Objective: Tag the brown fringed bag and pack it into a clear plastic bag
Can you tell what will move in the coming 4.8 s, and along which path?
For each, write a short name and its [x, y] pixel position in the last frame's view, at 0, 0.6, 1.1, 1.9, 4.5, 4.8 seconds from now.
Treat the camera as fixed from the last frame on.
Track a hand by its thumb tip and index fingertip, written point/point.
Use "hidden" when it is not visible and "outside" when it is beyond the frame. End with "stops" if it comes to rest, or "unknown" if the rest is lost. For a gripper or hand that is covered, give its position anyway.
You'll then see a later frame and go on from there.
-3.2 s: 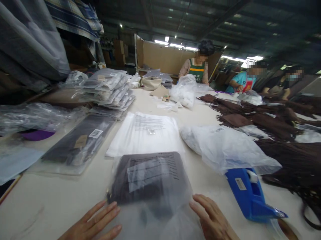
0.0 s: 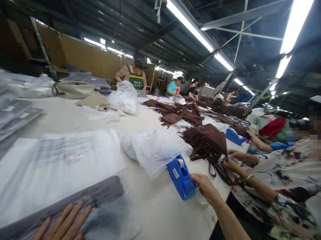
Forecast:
strip of clear tape: hidden [198, 189] [170, 186] [120, 181] hidden hidden
right hand: [189, 173]/[190, 181] [197, 193]/[195, 200] unknown

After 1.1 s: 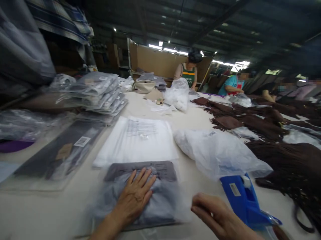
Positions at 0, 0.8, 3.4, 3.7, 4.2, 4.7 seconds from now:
strip of clear tape: [233, 201] [179, 168] hidden hidden hidden hidden
left hand: [150, 189]/[157, 177] [149, 189]/[157, 177] [110, 192]/[116, 177] [110, 192]/[115, 176] [109, 192]/[115, 177] [105, 193]/[112, 179]

